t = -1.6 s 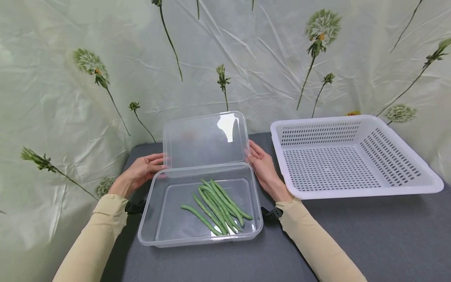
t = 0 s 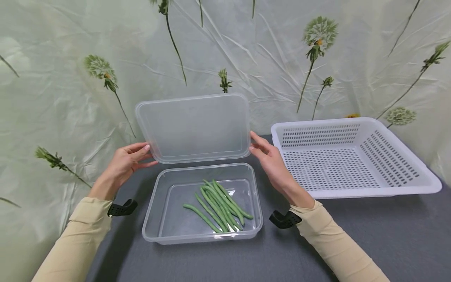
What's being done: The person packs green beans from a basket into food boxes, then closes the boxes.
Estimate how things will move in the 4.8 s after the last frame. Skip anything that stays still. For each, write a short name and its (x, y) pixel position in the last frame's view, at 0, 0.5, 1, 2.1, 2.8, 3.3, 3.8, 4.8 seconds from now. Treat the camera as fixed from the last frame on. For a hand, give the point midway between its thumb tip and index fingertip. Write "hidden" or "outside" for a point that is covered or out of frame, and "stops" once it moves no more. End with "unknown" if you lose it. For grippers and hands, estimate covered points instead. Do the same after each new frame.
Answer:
translucent plastic food box lid: (195, 129) (193, 133) (191, 147) (200, 194) (204, 197) (208, 195) stops
left hand: (148, 148) (142, 153) (142, 164) (148, 185) (152, 187) (154, 185) (160, 182) (190, 179)
right hand: (248, 140) (252, 142) (251, 148) (247, 190) (253, 194) (258, 193) (253, 188) (222, 175)

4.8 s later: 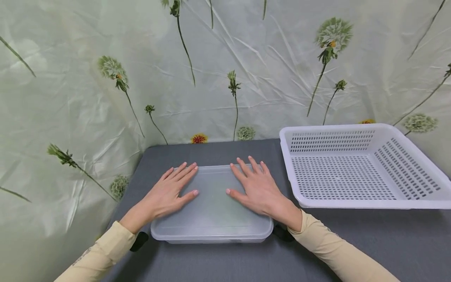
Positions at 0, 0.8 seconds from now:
left hand: (195, 181) (207, 207)

